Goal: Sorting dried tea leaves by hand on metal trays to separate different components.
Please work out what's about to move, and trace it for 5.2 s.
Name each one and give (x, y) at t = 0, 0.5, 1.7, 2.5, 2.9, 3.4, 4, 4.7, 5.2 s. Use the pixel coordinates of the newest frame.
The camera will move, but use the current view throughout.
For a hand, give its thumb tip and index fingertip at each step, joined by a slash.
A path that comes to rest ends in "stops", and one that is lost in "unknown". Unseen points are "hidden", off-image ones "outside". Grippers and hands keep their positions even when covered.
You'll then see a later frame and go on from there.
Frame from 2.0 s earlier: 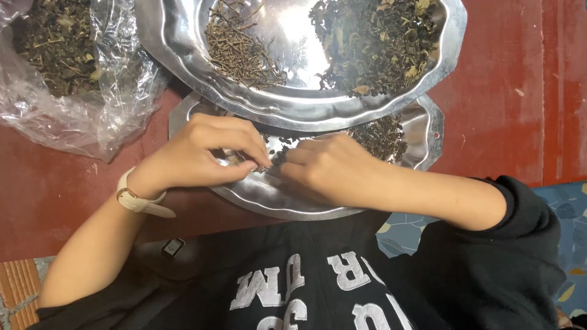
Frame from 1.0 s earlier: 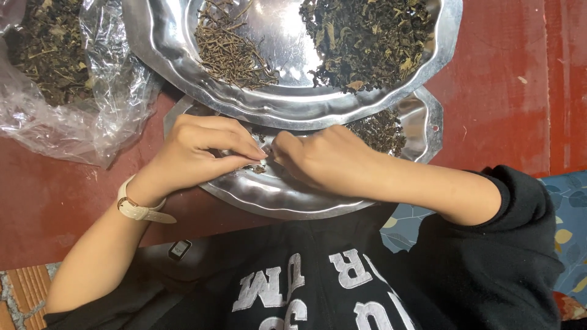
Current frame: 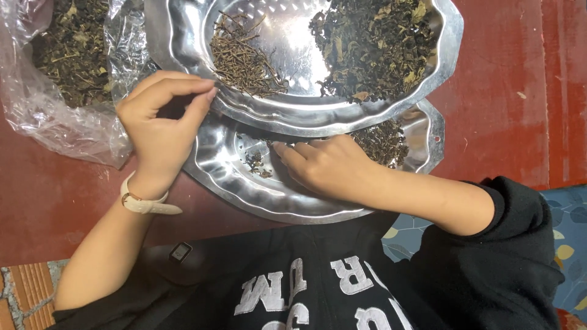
left hand: (212, 88)/(212, 86) (235, 113)/(244, 115) (271, 154)/(268, 160) (269, 166)/(269, 157) (262, 144)/(261, 147) (225, 98)/(221, 91) (258, 155)/(256, 151) (255, 156)/(252, 155) (250, 169)/(255, 172)
right hand: (290, 156)/(284, 150) (298, 165)/(285, 156) (289, 169)/(289, 162) (282, 158)/(281, 150) (288, 152)/(288, 144) (291, 163)/(267, 139) (291, 175)/(276, 163) (286, 176)/(280, 167) (313, 185)/(322, 173)

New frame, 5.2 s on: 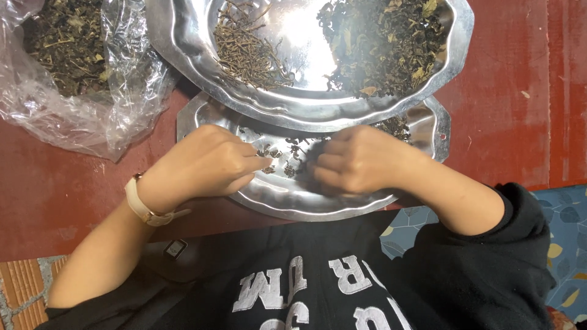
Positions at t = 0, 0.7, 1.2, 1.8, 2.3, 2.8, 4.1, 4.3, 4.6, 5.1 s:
left hand: (254, 163)/(258, 166) (218, 145)/(227, 149) (247, 150)/(247, 147) (248, 149)/(246, 137) (207, 76)/(211, 69) (242, 143)/(242, 136) (214, 75)/(215, 76) (213, 72)/(218, 66) (234, 132)/(227, 132) (237, 145)/(234, 137)
right hand: (317, 180)/(325, 168) (322, 167)/(318, 161) (320, 169)/(315, 163) (322, 167)/(316, 162) (325, 163)/(312, 158) (320, 167)/(313, 164) (325, 163)/(311, 159) (325, 163)/(310, 160) (325, 164)/(309, 160) (319, 170)/(313, 165)

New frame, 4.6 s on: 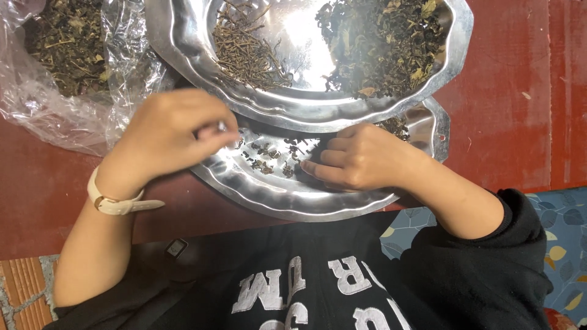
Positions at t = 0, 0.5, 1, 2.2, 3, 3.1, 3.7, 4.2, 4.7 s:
small curled tea leaf piece: (287, 171) (287, 171) (287, 171) (287, 171) (288, 170) (288, 170) (288, 169) (297, 176) (302, 176)
left hand: (235, 133)/(228, 133) (238, 146)/(235, 138) (247, 150)/(246, 145) (264, 166)/(272, 168) (274, 162)/(267, 166) (276, 159)/(270, 164) (279, 169)/(275, 170) (291, 181)/(294, 180) (295, 184)/(294, 183)
right hand: (326, 165)/(310, 161) (320, 171)/(314, 167) (320, 174)/(313, 168) (323, 177)/(325, 169) (321, 173)/(324, 168) (320, 173)/(325, 168) (317, 175)/(309, 170) (307, 175)/(309, 174) (308, 169)/(316, 169)

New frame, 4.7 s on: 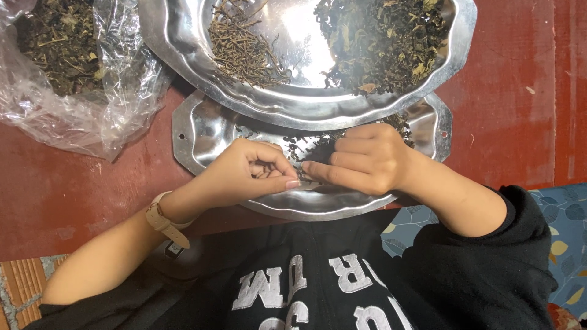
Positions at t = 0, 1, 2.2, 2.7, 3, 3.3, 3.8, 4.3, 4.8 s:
left hand: (293, 183)/(293, 182) (286, 169)/(287, 175) (299, 177)/(301, 175) (295, 175)/(298, 182) (264, 157)/(266, 160) (249, 137)/(250, 136) (298, 179)/(301, 175) (293, 168)/(297, 170) (229, 91)/(233, 85)
right hand: (307, 168)/(314, 168) (315, 147)/(324, 156) (307, 163)/(314, 165) (311, 168)/(316, 171) (334, 136)/(338, 133) (331, 148)/(334, 149) (313, 171)/(316, 169) (313, 162)/(316, 162) (313, 151)/(322, 155)

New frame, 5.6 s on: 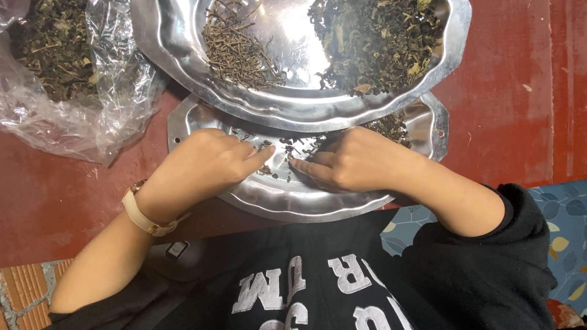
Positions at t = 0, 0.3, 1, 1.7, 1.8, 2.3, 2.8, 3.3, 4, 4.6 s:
left hand: (245, 157)/(268, 142) (250, 156)/(268, 143) (277, 148)/(277, 146) (269, 145)/(272, 146) (267, 143)/(270, 146) (273, 151)/(269, 141) (260, 149)/(259, 148) (268, 157)/(262, 153) (229, 98)/(233, 96) (257, 155)/(278, 135)
right hand: (318, 171)/(302, 159) (320, 171)/(303, 160) (316, 160)/(306, 150) (315, 156)/(308, 147) (312, 158)/(305, 147) (303, 158)/(305, 151) (370, 46)/(378, 42) (292, 77)/(295, 69) (326, 80)/(316, 77) (317, 127)/(319, 133)

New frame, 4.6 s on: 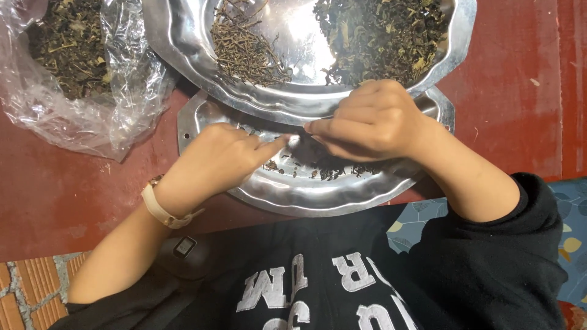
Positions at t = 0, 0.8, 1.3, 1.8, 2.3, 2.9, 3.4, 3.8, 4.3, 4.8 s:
left hand: (261, 152)/(282, 132) (250, 140)/(258, 129) (267, 138)/(280, 137) (282, 153)/(280, 152) (242, 112)/(242, 113) (256, 119)/(230, 149) (267, 147)/(278, 140) (270, 144)/(276, 136) (278, 152)/(279, 144) (276, 147)/(273, 152)
right hand: (320, 124)/(322, 130) (325, 141)/(321, 136) (310, 149)/(302, 139) (299, 155)/(301, 151) (313, 139)/(314, 132) (332, 162)/(326, 152) (328, 165)/(312, 139) (325, 157)/(310, 135) (317, 174)/(292, 150) (316, 165)/(303, 150)

